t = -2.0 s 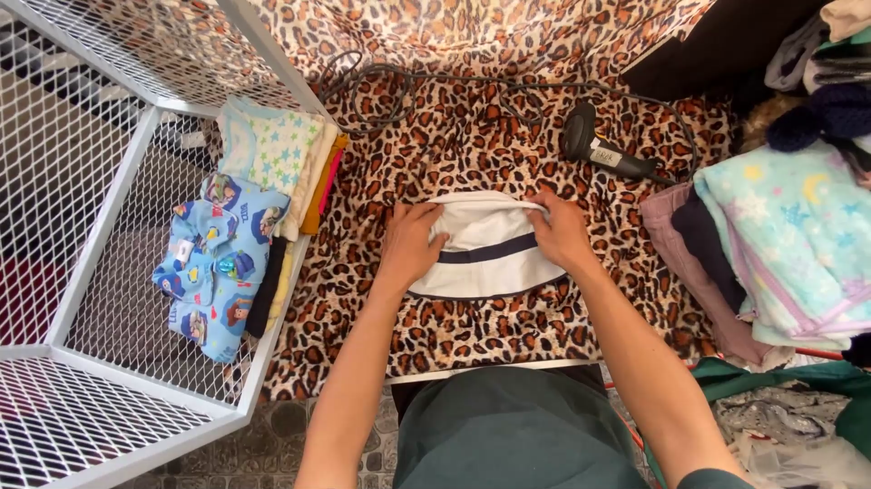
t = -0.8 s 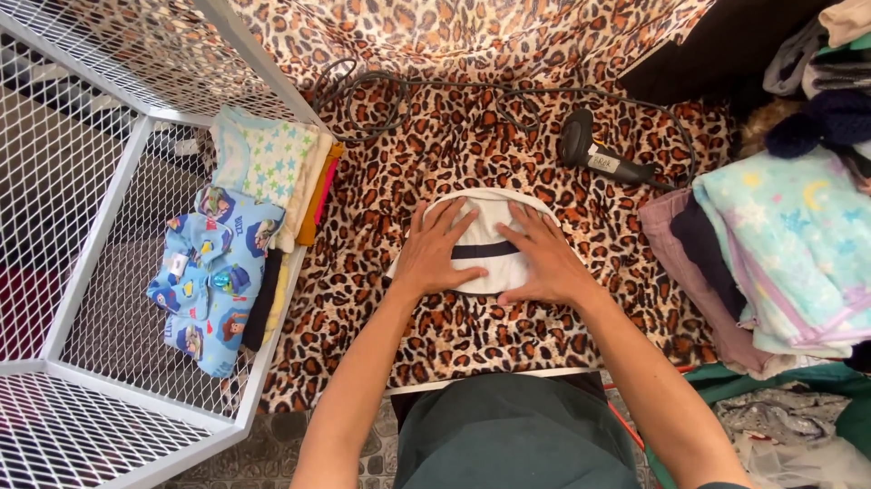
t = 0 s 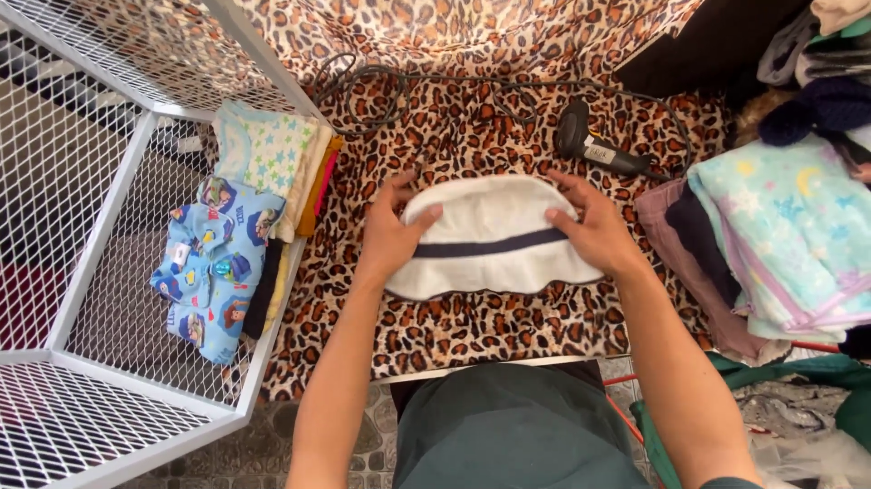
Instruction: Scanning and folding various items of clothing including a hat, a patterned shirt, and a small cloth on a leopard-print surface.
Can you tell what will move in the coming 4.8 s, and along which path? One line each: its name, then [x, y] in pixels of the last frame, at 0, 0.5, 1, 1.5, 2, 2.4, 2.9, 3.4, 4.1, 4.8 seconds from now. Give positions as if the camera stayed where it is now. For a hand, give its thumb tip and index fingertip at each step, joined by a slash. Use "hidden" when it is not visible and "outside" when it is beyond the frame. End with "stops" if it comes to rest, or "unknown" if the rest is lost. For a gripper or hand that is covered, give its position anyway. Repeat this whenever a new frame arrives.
white bucket hat with navy band: [490, 238] [480, 228] [480, 228] [480, 228] [480, 228] [480, 228] [480, 228] [479, 228] [530, 218] [527, 233]
left hand: [441, 208]/[413, 175] [489, 254]/[467, 200] [489, 257]/[468, 201] [490, 255]/[468, 198] [492, 258]/[470, 200] [491, 257]/[468, 200] [490, 255]/[468, 199] [426, 230]/[391, 223] [559, 224]/[554, 197] [538, 225]/[538, 183]
right hand: [546, 220]/[549, 175] [485, 238]/[499, 196] [474, 221]/[485, 185] [483, 227]/[499, 185] [479, 235]/[487, 193] [480, 233]/[501, 192] [481, 235]/[496, 198] [474, 241]/[481, 206] [557, 248]/[576, 212] [547, 251]/[569, 245]

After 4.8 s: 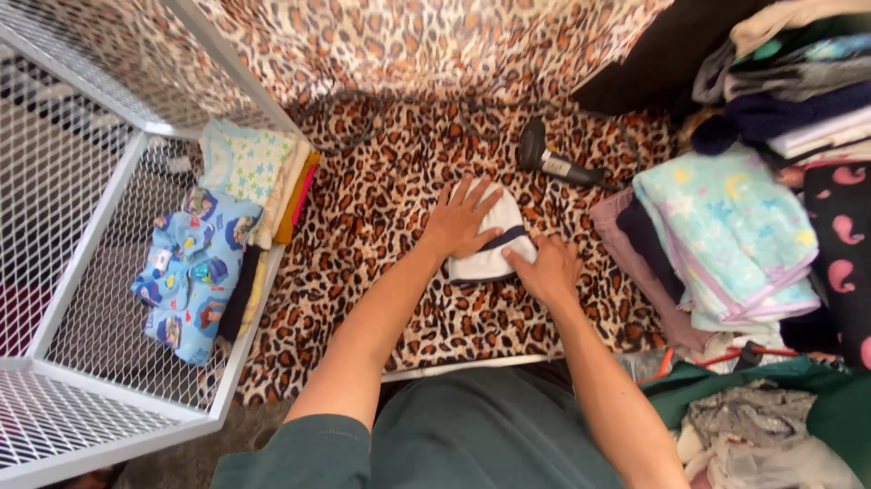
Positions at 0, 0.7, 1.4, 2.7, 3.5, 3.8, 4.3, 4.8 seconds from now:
white bucket hat with navy band: [490, 236] [471, 197] [450, 202] [447, 197] [447, 197] [450, 204] stops
left hand: [501, 229]/[501, 191] [420, 190]/[404, 183] [409, 217]/[414, 200] [406, 212]/[410, 194] [412, 224]/[426, 212] [428, 229]/[423, 229] [446, 225]/[435, 196] [430, 221]/[400, 205]
right hand: [508, 252]/[530, 248] [529, 160]/[559, 134] [533, 181]/[550, 140] [535, 187]/[544, 151] [485, 223]/[463, 204] [482, 238]/[485, 218] [448, 217]/[472, 184] [476, 227]/[502, 213]

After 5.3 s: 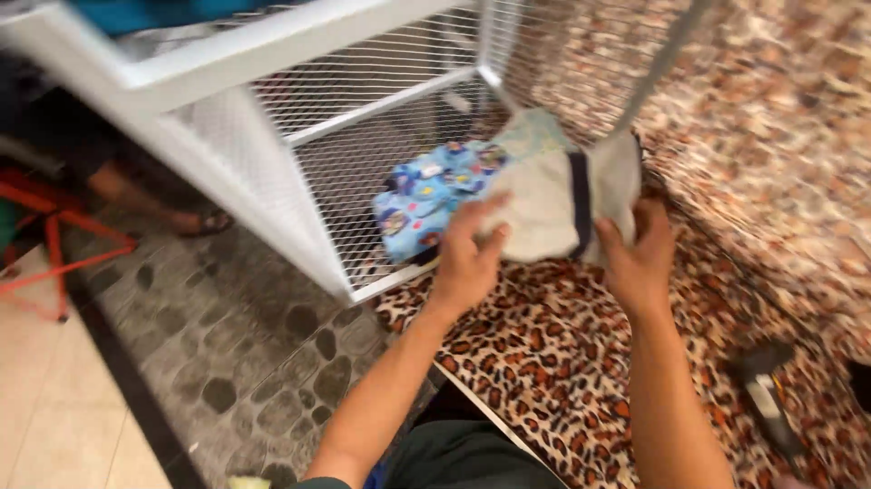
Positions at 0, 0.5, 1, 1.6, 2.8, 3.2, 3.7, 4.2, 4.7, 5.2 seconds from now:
white bucket hat with navy band: [561, 201] [444, 190] [519, 202] hidden [468, 191] stops
black garment with pink paisley print: outside outside outside outside outside [730, 351] [683, 330] [678, 342] [699, 344] [679, 369]
left hand: [503, 220]/[509, 194] [459, 246]/[441, 201] [516, 251]/[484, 190] outside outside [573, 321]/[610, 322] [574, 306]/[571, 305] [584, 309]/[616, 285] [556, 332]/[584, 324] [581, 388]/[584, 378]
right hand: [600, 221]/[626, 206] [486, 228]/[468, 184] [573, 275]/[598, 210] outside outside [640, 397]/[659, 364] [657, 400]/[670, 394] [657, 375]/[672, 340] [660, 417]/[665, 408] [603, 404]/[603, 398]

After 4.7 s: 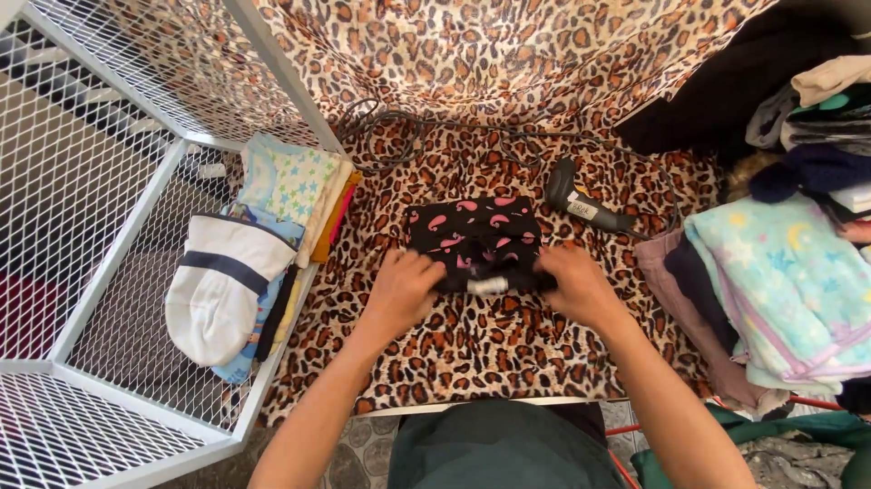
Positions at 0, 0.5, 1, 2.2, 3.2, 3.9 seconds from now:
black garment with pink paisley print: [476, 247] [479, 283] [487, 286] [485, 265] stops
left hand: [431, 296]/[440, 274] [475, 323]/[475, 311] [440, 239]/[401, 230] [454, 295]/[413, 235] [438, 304]/[428, 263] [428, 302]/[423, 251]
right hand: [542, 287]/[538, 279] [496, 321]/[497, 313] [527, 231]/[552, 218] [517, 256]/[534, 209] [537, 293]/[565, 262] [566, 290]/[568, 263]

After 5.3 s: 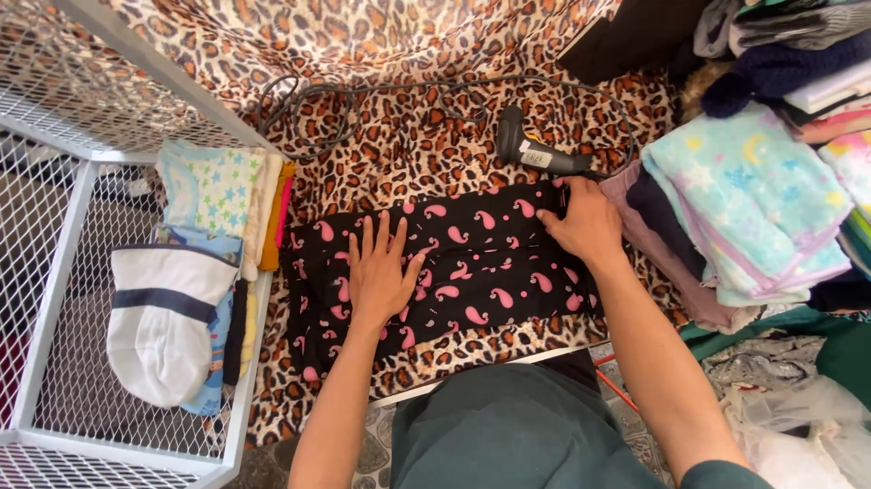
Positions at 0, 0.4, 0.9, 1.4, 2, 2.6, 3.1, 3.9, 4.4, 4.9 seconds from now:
black garment with pink paisley print: [442, 272] [440, 273] [454, 268] [450, 235] [452, 231] [455, 236] [461, 237] [459, 246] [451, 256] [447, 250]
left hand: [423, 254]/[403, 221] [422, 257]/[404, 224] [387, 225]/[365, 216] [385, 179]/[351, 149] [423, 302]/[433, 283] [424, 307]/[404, 262] [386, 326]/[392, 288] [380, 295]/[372, 274] [563, 179]/[556, 162] [559, 164]/[557, 160]
right hand: [543, 214]/[564, 180] [548, 196]/[563, 175] [568, 200]/[565, 176] [564, 159]/[562, 116] [588, 258]/[584, 238] [607, 244]/[625, 226] [620, 253]/[643, 229] [574, 274]/[586, 257] [608, 298]/[601, 281] [617, 274]/[616, 266]

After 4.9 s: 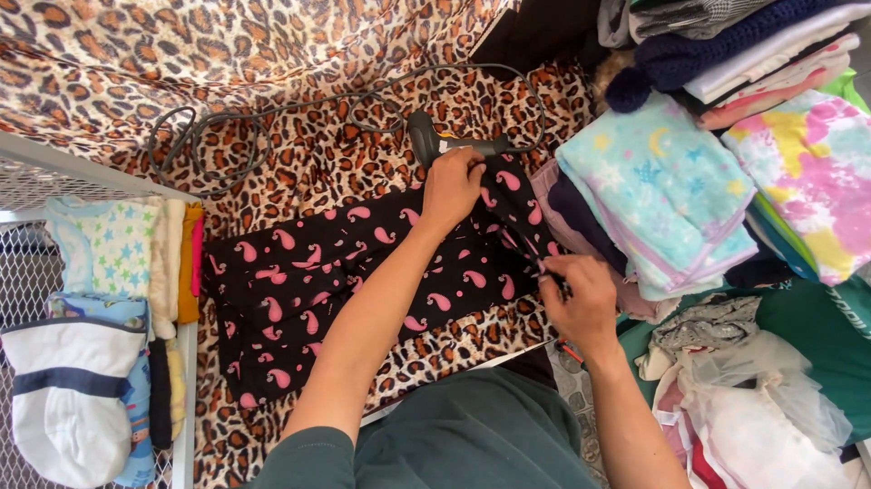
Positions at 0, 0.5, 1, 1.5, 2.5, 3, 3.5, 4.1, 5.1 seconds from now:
left hand: [482, 165]/[481, 161] [502, 273]/[499, 222] [507, 276]/[498, 226] [332, 258]/[321, 232] [314, 270]/[289, 238] stops
right hand: [546, 274]/[543, 267] [509, 245]/[508, 215] [473, 230]/[490, 173] [464, 228]/[474, 179] [461, 229]/[471, 186] [461, 228]/[472, 189] [463, 231]/[473, 190] [451, 226]/[466, 179] [406, 240]/[421, 190]

